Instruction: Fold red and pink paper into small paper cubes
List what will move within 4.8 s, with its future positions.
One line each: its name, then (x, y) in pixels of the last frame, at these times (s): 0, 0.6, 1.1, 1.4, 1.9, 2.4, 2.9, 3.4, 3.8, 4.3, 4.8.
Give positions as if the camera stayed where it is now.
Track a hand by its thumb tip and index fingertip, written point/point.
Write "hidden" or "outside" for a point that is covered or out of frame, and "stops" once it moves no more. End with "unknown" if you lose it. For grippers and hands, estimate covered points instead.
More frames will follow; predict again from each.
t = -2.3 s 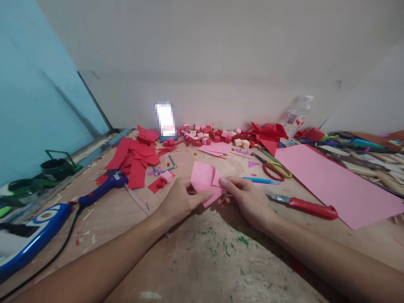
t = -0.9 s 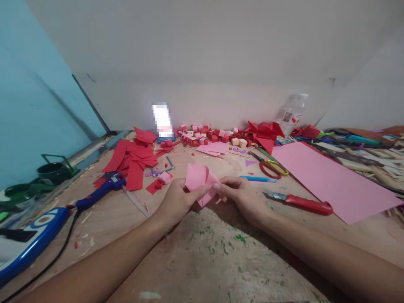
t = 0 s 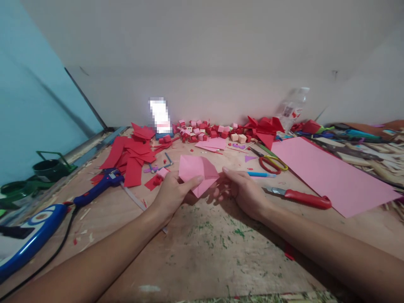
folded pink paper: (198, 174) (200, 201) (208, 193) (205, 187) (205, 189) (205, 189) (205, 190) (207, 195) (208, 197) (208, 198) (211, 203)
left hand: (207, 177)/(203, 184) (204, 177)/(202, 173) (206, 180)/(202, 183) (209, 180)/(208, 182) (211, 184)/(208, 186) (215, 185)/(210, 193) (213, 185)/(206, 195) (213, 193)/(206, 200) (213, 194)/(208, 200) (213, 195)/(207, 202) (214, 199)/(207, 206)
right hand: (220, 169)/(212, 186) (210, 191)/(216, 198) (213, 178)/(214, 188) (209, 189)/(212, 192) (210, 188)/(215, 196) (207, 191)/(216, 197) (210, 187)/(213, 195) (212, 181)/(215, 189) (213, 184)/(213, 188) (211, 184)/(213, 188) (216, 175)/(218, 183)

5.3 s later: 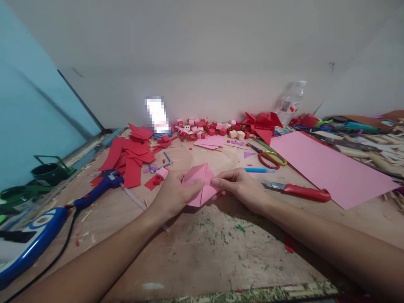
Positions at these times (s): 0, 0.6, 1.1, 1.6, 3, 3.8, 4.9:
folded pink paper: (201, 184) (200, 183) (200, 181) (203, 179) (211, 194) (212, 200) (210, 206)
left hand: (207, 181)/(200, 189) (206, 181)/(201, 188) (211, 182)/(206, 183) (208, 177)/(209, 177) (202, 180)/(202, 187) (203, 184)/(202, 192) (208, 182)/(208, 188)

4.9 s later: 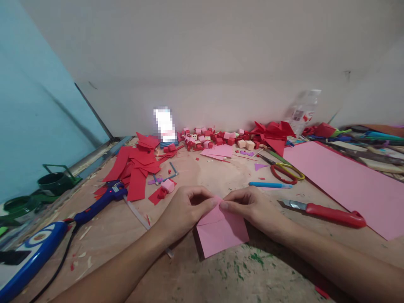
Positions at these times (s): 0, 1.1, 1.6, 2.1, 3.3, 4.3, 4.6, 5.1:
folded pink paper: (222, 229) (223, 201) (224, 198) (226, 197) (223, 207) (222, 211) (226, 223) (224, 225)
left hand: (219, 200)/(219, 206) (214, 193)/(212, 200) (215, 190)/(214, 197) (216, 192)/(213, 196) (219, 199)/(222, 194) (222, 201)/(221, 207) (223, 212)/(221, 220) (224, 214)/(221, 229)
right hand: (220, 206)/(222, 217) (225, 187)/(222, 196) (237, 173)/(218, 185) (236, 176)/(222, 178) (224, 199)/(215, 192) (218, 204)/(211, 199) (221, 201)/(219, 204) (221, 201)/(223, 208)

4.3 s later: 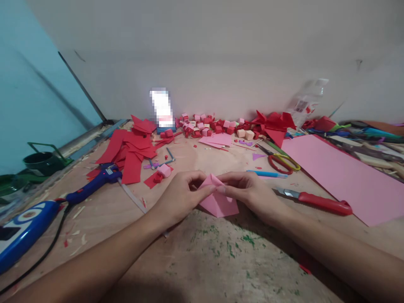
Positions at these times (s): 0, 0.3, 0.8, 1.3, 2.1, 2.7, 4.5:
folded pink paper: (217, 196) (221, 207) (219, 209) (214, 197) (209, 189) (218, 204) (212, 182)
left hand: (218, 186)/(216, 192) (219, 197)/(216, 204) (219, 198)/(215, 212) (216, 188)/(207, 201) (209, 179)/(207, 187) (216, 194)/(207, 205) (213, 176)/(210, 182)
right hand: (214, 189)/(207, 184) (218, 186)/(215, 189) (217, 186)/(219, 193) (215, 190)/(216, 195) (215, 186)/(217, 196) (217, 188)/(220, 199) (221, 178)/(220, 190)

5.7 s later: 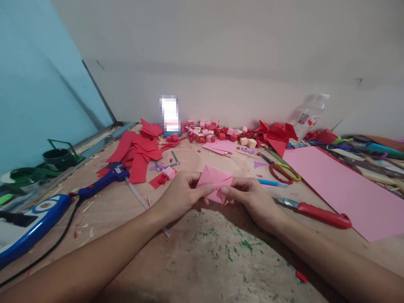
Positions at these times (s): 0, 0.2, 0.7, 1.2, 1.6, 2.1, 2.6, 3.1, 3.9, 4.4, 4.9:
folded pink paper: (215, 183) (214, 185) (214, 186) (214, 186) (215, 186) (214, 187) (212, 190) (213, 192) (210, 181) (209, 180) (217, 183)
left hand: (218, 187)/(214, 194) (220, 189)/(215, 195) (219, 189)/(214, 196) (220, 189)/(212, 199) (221, 190)/(214, 198) (222, 194)/(219, 199) (221, 196)/(220, 201) (219, 196)/(217, 202) (216, 182)/(208, 193) stops
right hand: (217, 190)/(219, 198) (216, 191)/(220, 198) (216, 191)/(220, 200) (216, 193)/(219, 200) (216, 192)/(220, 199) (217, 191)/(221, 199) (221, 184)/(224, 197) (224, 182)/(227, 197) (212, 192)/(217, 204) (215, 192)/(216, 201) (221, 188)/(219, 192)

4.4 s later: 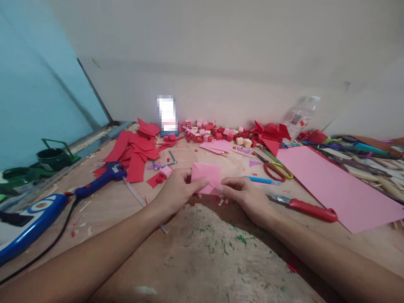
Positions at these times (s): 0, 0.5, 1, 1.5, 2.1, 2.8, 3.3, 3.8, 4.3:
folded pink paper: (206, 178) (214, 181) (214, 184) (213, 192) (217, 187) (215, 197) (218, 187) stops
left hand: (212, 181)/(206, 188) (212, 179)/(207, 188) (215, 186)/(214, 185) (213, 183)/(210, 166) (211, 186)/(212, 191) (215, 184)/(218, 182) (213, 187)/(210, 194) (218, 189)/(215, 184) (217, 191)/(213, 188)
right hand: (211, 189)/(213, 198) (218, 185)/(215, 190) (216, 186)/(215, 191) (214, 189)/(211, 193) (217, 188)/(212, 188) (214, 191)/(215, 199) (214, 188)/(211, 190) (217, 187)/(212, 185) (216, 188)/(212, 191)

